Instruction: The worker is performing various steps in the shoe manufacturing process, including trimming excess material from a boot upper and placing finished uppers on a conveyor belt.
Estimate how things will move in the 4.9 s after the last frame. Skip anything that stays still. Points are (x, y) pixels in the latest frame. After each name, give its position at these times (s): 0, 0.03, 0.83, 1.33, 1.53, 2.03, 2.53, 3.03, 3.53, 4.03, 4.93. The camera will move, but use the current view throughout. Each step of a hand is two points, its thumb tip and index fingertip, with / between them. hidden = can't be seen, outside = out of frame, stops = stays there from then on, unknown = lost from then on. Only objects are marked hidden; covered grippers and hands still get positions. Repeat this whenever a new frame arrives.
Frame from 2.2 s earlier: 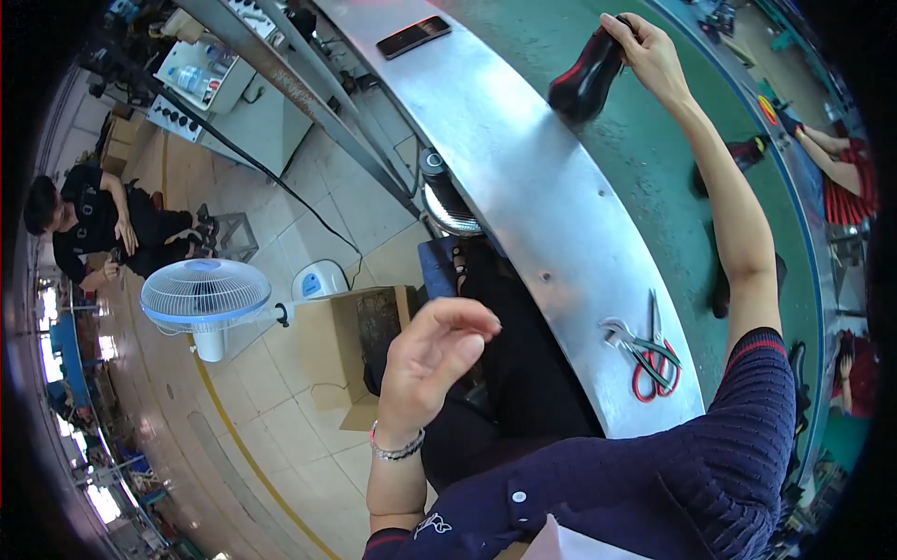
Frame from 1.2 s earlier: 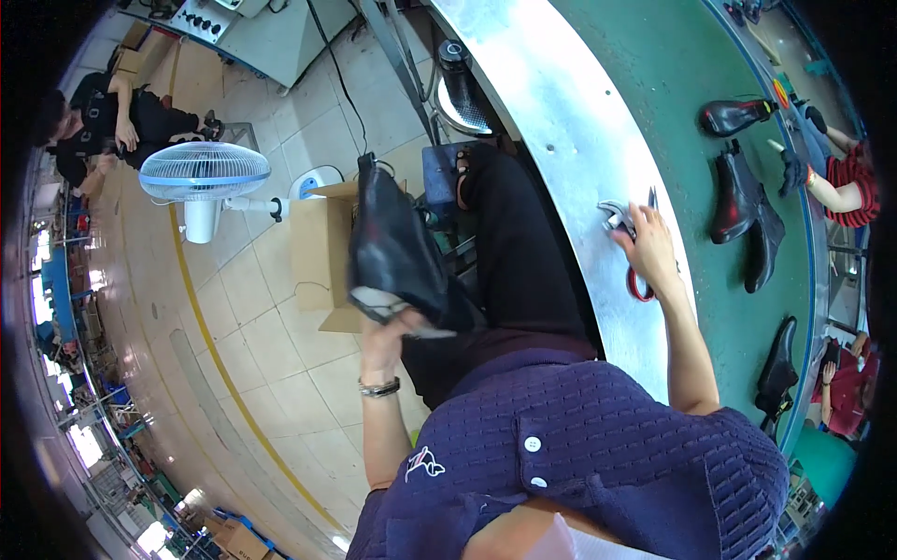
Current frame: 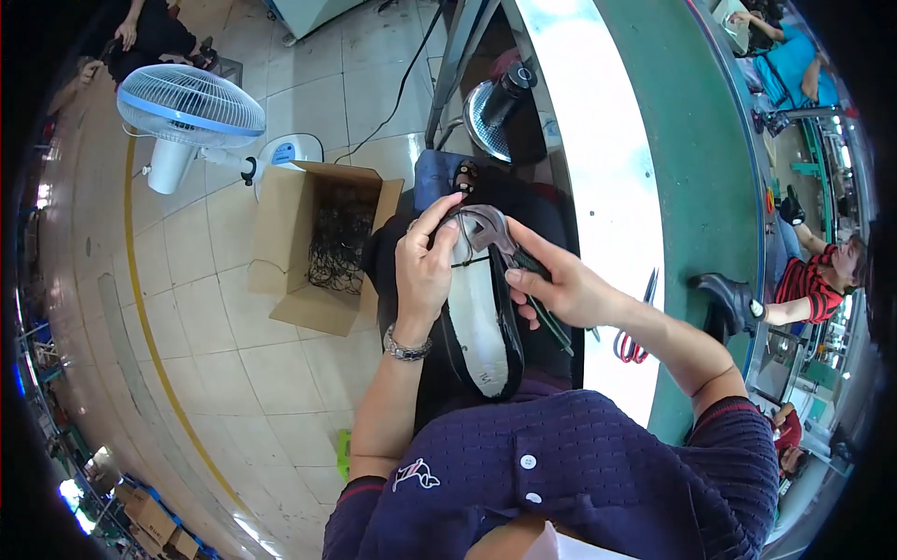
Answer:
black leather ankle boot on a last: (476, 308) (476, 307) (478, 297) (470, 299) (467, 292) (452, 292) (462, 292) (458, 286) (466, 285) (529, 201) (516, 208)
green-handled lasting pliers: (516, 259) (515, 258) (514, 194) (489, 235) (610, 224) (606, 251) (606, 251) (606, 251) (606, 251) (609, 238) (599, 243)
red-handled scissors: (636, 330) (636, 330) (636, 330) (636, 330) (636, 330) (639, 324) (559, 362) (521, 340) (611, 311) (633, 325) (633, 325)
left hand: (452, 223)/(458, 200) (453, 223)/(459, 200) (455, 220)/(457, 196) (447, 239)/(449, 199) (465, 266)/(454, 215) (444, 259)/(439, 250) (445, 264)/(440, 260) (434, 281)/(434, 278) (307, 277)/(273, 262) (557, 215)/(547, 167) (532, 249)/(534, 193)
right hand: (510, 275)/(499, 222) (510, 277)/(501, 221) (519, 245)/(508, 165) (516, 259)/(494, 193) (593, 242)/(618, 196) (626, 339)/(645, 329) (579, 385)/(534, 373) (504, 349)/(508, 373) (604, 325)/(615, 319) (589, 252)/(617, 235) (586, 256)/(580, 205)

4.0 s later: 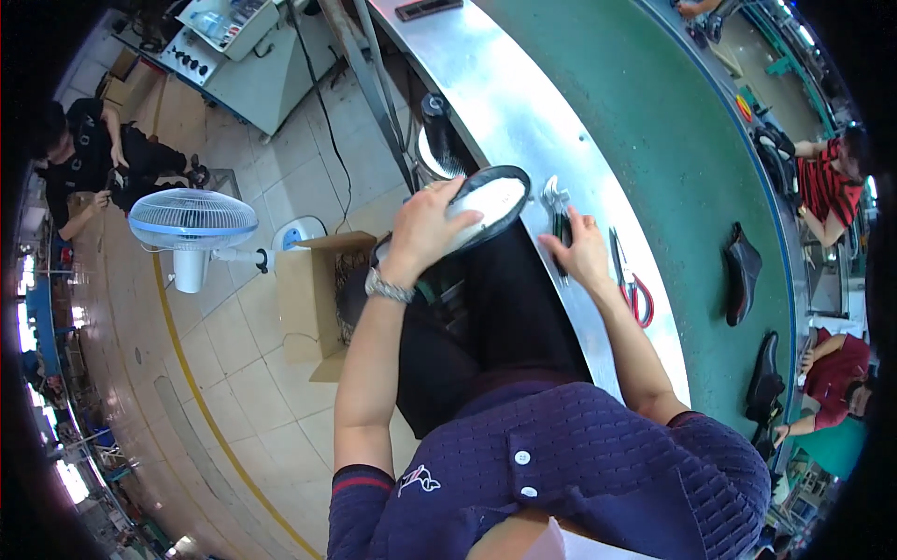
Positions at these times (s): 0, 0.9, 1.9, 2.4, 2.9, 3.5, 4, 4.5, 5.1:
black leather ankle boot on a last: (474, 213) (466, 223) (462, 222) (469, 215) (462, 218) (466, 220) (466, 217) (459, 221) (455, 217)
green-handled lasting pliers: (559, 217) (511, 223) (504, 197) (503, 192) (484, 176) (487, 250) (464, 220) (447, 201) (444, 220)
left hand: (479, 215)/(459, 178) (478, 254)/(451, 205) (474, 238)/(456, 205) (476, 237)/(456, 203) (475, 235)/(454, 206) (448, 250)/(428, 207) (451, 252)/(437, 216) (452, 254)/(442, 227) (434, 260)/(425, 223)
right hand: (552, 238)/(576, 211) (517, 241)/(500, 198) (510, 200)/(495, 161) (508, 199)/(502, 158) (500, 208)/(484, 162) (489, 260)/(474, 238) (493, 230)/(466, 176) (484, 236)/(457, 179) (483, 238)/(453, 182)

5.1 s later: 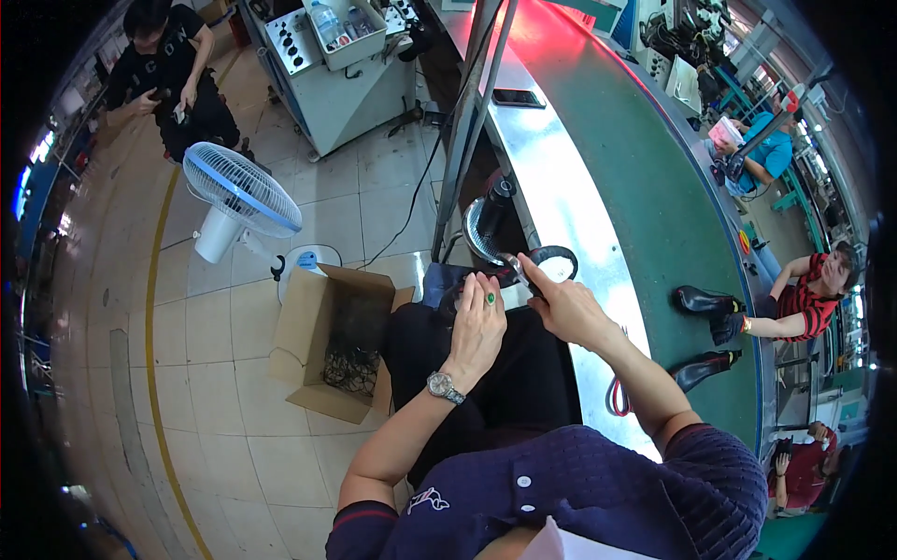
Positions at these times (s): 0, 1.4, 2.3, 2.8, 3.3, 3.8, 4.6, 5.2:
black leather ankle boot on a last: (502, 283) (507, 302) (464, 354) (464, 347) (469, 358) (470, 355) (466, 351) (458, 353)
green-handled lasting pliers: (521, 273) (555, 274) (472, 367) (485, 369) (461, 289) (466, 330) (454, 364) (448, 392)
left hand: (485, 310)/(491, 275) (480, 334)/(452, 266) (444, 376)/(436, 365) (455, 338)/(456, 313) (462, 341)/(454, 313) (465, 361)/(454, 323) (458, 382)/(440, 348) (471, 418)/(472, 402)
right hand: (536, 301)/(528, 248) (557, 286)/(554, 253) (497, 384)/(464, 357) (506, 387)/(478, 354) (492, 310)/(451, 276) (499, 346)/(461, 310) (491, 380)/(446, 350) (493, 391)/(440, 368)

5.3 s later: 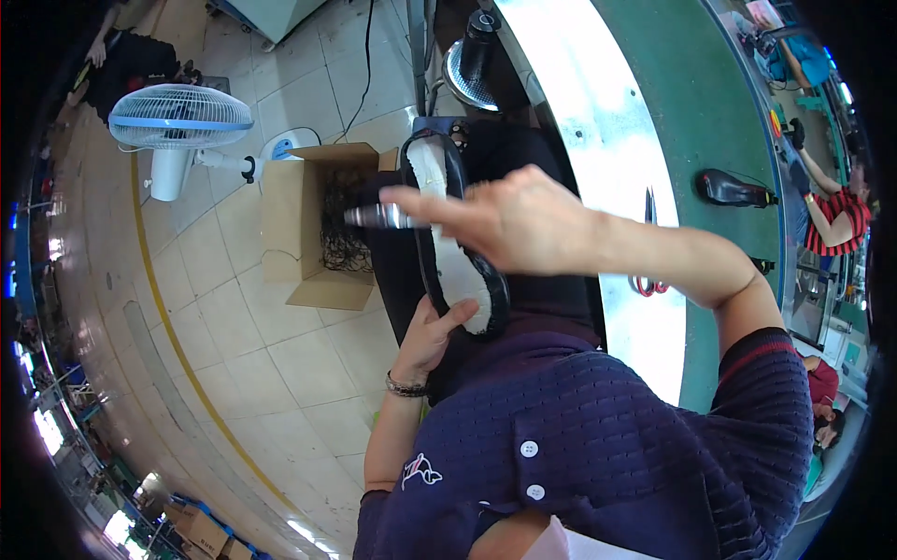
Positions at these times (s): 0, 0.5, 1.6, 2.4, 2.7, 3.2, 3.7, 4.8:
black leather ankle boot on a last: (451, 241) (446, 239) (454, 203) (504, 272) (502, 276) (497, 293) (534, 265) (600, 163)
green-handled lasting pliers: (399, 216) (482, 184) (583, 206) (568, 313) (556, 298) (553, 322) (639, 217) (625, 222)
left hand: (472, 303)/(469, 278) (467, 284)/(436, 225) (483, 289)/(430, 208) (514, 240)/(488, 213) (512, 234)/(491, 221) (436, 210)/(506, 230) (480, 149)/(533, 197) (563, 102)/(585, 129)
right hand: (465, 233)/(401, 193) (511, 226)/(479, 164) (581, 224)/(569, 218) (551, 302)/(571, 335) (545, 303)/(585, 316) (555, 331)/(576, 336) (639, 223)/(644, 204) (618, 238)/(659, 191)

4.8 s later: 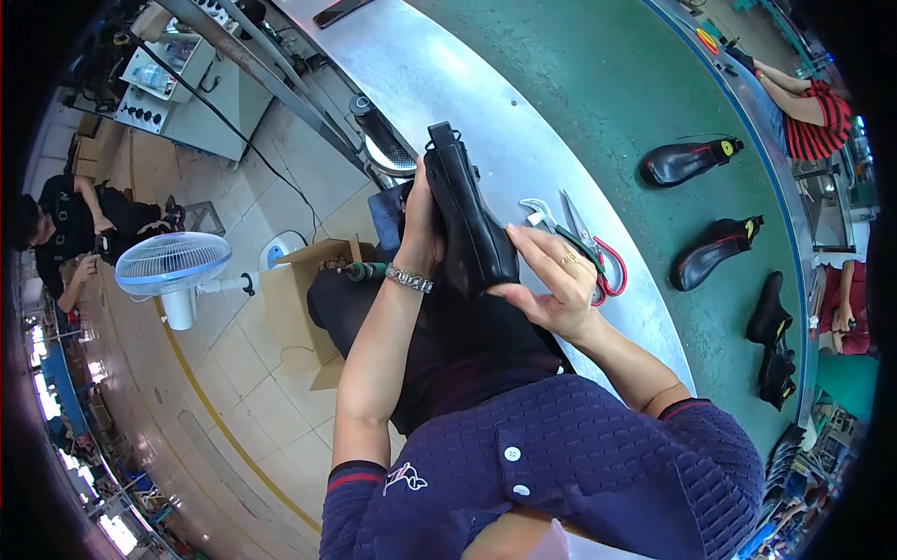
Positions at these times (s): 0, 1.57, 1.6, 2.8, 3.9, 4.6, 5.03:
black leather ankle boot on a last: (468, 217) (558, 127) (574, 128) hidden hidden hidden hidden
left hand: (432, 165)/(464, 179) (388, 235)/(433, 236) (383, 248)/(427, 247) unknown
right hand: (491, 292)/(514, 228) (552, 199)/(560, 195) (572, 180)/(576, 185) (427, 308)/(430, 302) (467, 246)/(461, 247) (476, 247)/(468, 247) (460, 244)/(452, 245)

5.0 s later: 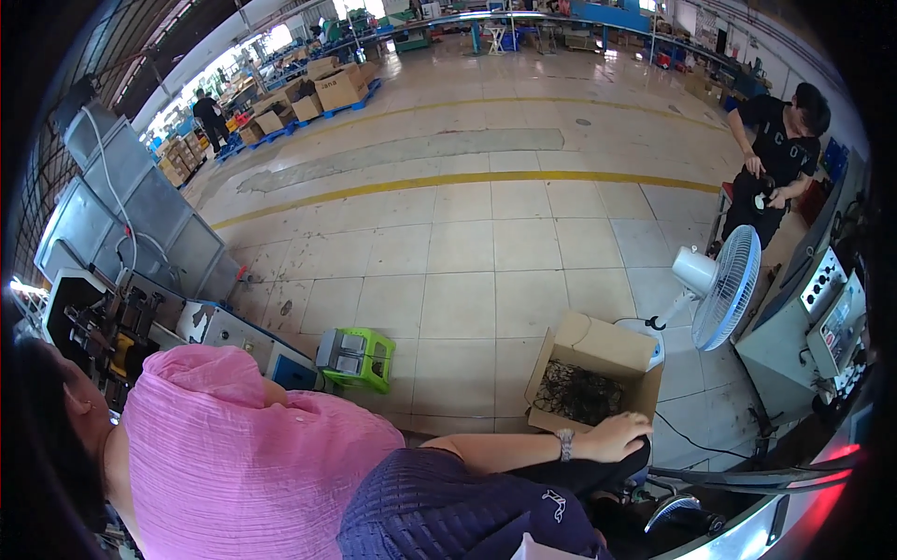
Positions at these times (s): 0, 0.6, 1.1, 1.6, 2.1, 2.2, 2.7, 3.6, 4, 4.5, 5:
left hand: (637, 449)/(651, 432) (629, 472)/(647, 450) (630, 474)/(647, 452) (630, 473)/(648, 451) (630, 475)/(646, 454) (632, 474)/(648, 454) (625, 471)/(642, 452) (627, 457)/(645, 436) stops
right hand: (586, 539)/(588, 532) (609, 546)/(611, 542) (608, 546)/(608, 543) (611, 544)/(610, 542) (607, 545)/(608, 543) (612, 542)/(613, 539) (602, 532)/(602, 529) (603, 523)/(606, 520) (604, 523)/(606, 520) (603, 524)/(607, 521) outside

